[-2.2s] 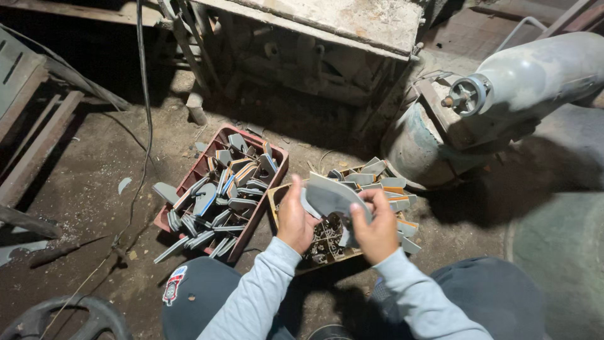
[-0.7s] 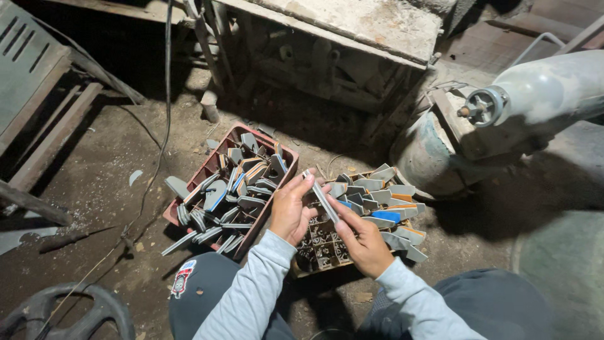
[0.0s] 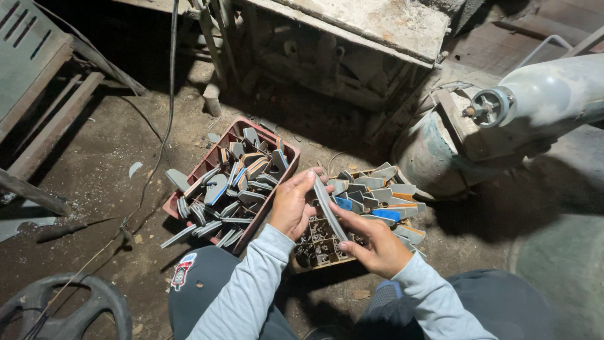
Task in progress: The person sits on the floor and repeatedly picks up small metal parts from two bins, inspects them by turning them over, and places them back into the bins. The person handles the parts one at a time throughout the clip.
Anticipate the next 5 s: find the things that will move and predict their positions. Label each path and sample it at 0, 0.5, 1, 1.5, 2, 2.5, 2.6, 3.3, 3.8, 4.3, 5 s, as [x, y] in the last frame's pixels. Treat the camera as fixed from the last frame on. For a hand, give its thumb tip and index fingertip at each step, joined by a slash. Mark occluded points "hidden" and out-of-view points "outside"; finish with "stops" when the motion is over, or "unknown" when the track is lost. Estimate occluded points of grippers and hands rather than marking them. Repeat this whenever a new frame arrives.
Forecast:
stack of gray curved plates: [327, 207] [329, 212] [339, 207] [339, 232] [325, 242] [208, 154] [193, 153] [206, 162] [203, 173] stops
stack of gray curved plates: hidden hidden hidden hidden hidden hidden hidden hidden [413, 224] [350, 246] [351, 204]
left hand: [309, 173]/[322, 170] [307, 172]/[320, 172] [330, 182]/[336, 179] [298, 167]/[309, 205] [321, 193]/[326, 221] [193, 160]/[190, 155] [183, 160]/[179, 155] [212, 165]/[206, 151] [298, 193]/[299, 177] [356, 192]/[367, 196] [315, 189]/[319, 188]
right hand: [340, 249]/[331, 203] [343, 263]/[331, 208] [338, 218]/[344, 212] [353, 220]/[341, 225] [337, 232]/[331, 239] [405, 183]/[391, 185] [404, 185]/[391, 188] [396, 240]/[403, 227] [407, 228]/[402, 214] [366, 228]/[386, 198] [373, 218]/[368, 213]

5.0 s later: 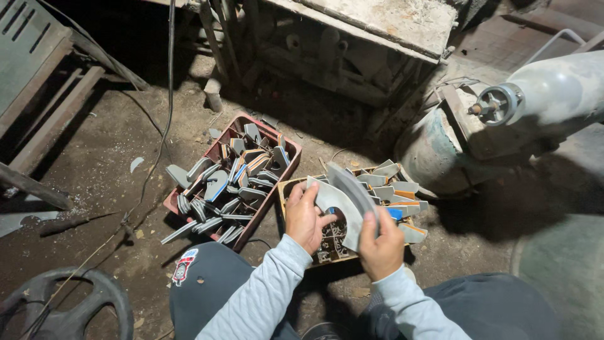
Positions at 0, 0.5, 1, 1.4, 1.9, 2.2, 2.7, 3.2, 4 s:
stack of gray curved plates: [347, 200] [350, 198] [339, 201] [330, 208] [328, 210] [327, 217] [329, 221] [350, 236] [329, 244]
left hand: [312, 184]/[316, 184] [316, 182]/[327, 179] [297, 179]/[314, 176] [315, 178]/[321, 172] [313, 177]/[324, 170] [312, 177]/[323, 175] [311, 180]/[320, 178] [311, 173]/[341, 183] [335, 200]/[336, 223]
right hand: [369, 214]/[363, 209] [360, 209]/[365, 210] [349, 215]/[367, 194] [349, 220]/[336, 201] [340, 247]/[334, 207] [338, 255]/[330, 212] [339, 265]/[333, 214] [349, 226]/[347, 226] [340, 229]/[328, 237]

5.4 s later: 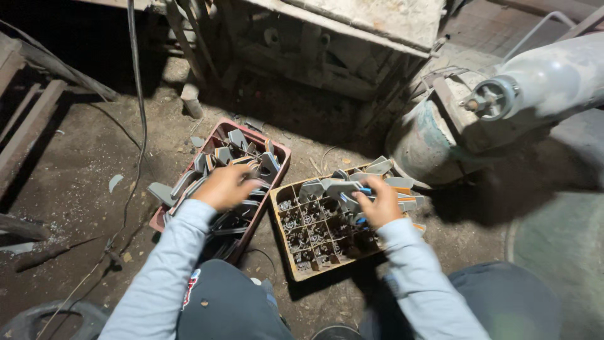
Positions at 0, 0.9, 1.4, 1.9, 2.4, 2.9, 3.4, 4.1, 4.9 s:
stack of gray and light blue curved plates: [351, 193] [332, 224] [345, 208] [341, 220] [335, 214] [326, 224] [329, 234] [340, 228] [336, 242]
left hand: [259, 184]/[254, 172] [300, 177]/[307, 181] [295, 178]/[304, 179] [293, 177]/[301, 175] [313, 183]/[313, 175] [302, 178]/[315, 172] [304, 179]/[320, 181] [318, 186]/[328, 189] [291, 174]/[303, 205]
right hand: [353, 193]/[359, 184] [338, 237]/[338, 209] [367, 211]/[357, 208] [372, 204]/[371, 198] [343, 223]/[342, 203] [339, 244]/[328, 209] [341, 267]/[327, 217] [336, 229]/[342, 223] [352, 211]/[338, 233]

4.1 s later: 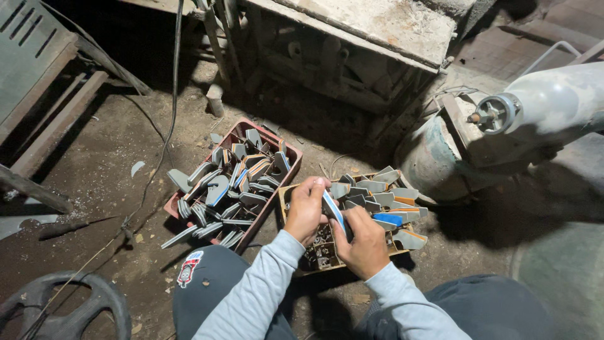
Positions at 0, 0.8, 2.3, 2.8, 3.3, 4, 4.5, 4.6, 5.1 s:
stack of gray and light blue curved plates: [335, 212] [331, 225] [338, 223] [253, 164] [325, 171] [216, 173] [206, 174] [207, 172] [235, 175]
stack of gray and deep blue curved plates: [387, 220] [387, 220] [387, 220] [387, 220] [387, 220] [387, 220] [387, 220] [371, 218] [412, 195]
left hand: [321, 183]/[330, 187] [296, 166]/[305, 196] [338, 198]/[346, 195] [247, 174]/[257, 155] [315, 215]/[328, 188] [199, 165]/[187, 166] [196, 174]/[184, 172] [202, 174]/[191, 172] [235, 171]/[220, 170]
right hand: [333, 222]/[339, 216] [351, 210]/[336, 230] [337, 230]/[333, 246] [357, 203]/[356, 203] [347, 208]/[345, 203] [405, 199]/[407, 198] [392, 215]/[393, 210] [391, 216]/[389, 213] [410, 195]/[401, 187]

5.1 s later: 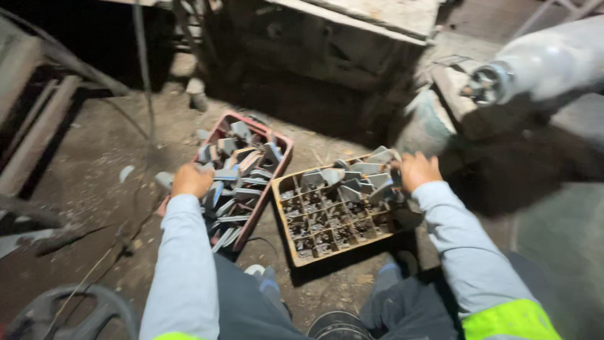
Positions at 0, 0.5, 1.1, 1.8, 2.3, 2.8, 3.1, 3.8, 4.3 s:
stack of gray and deep blue curved plates: [394, 181] [363, 236] [343, 197] [326, 187] [340, 178] [314, 194] [322, 185] [303, 209] [296, 207]
left hand: [220, 169]/[205, 170] [346, 198]/[348, 170] [315, 173]/[306, 165] [290, 169]/[300, 167] [286, 171]/[289, 165] [301, 167]/[311, 168] [299, 170]/[308, 171] [293, 161]/[310, 160] [300, 165]/[310, 157]
right hand: [402, 173]/[392, 165] [360, 206]/[368, 175] [339, 213]/[339, 201] [338, 207]/[338, 195] [361, 192]/[362, 183] [344, 216]/[344, 199] [345, 203]/[358, 174] [328, 234]/[321, 197] [336, 242]/[324, 198]

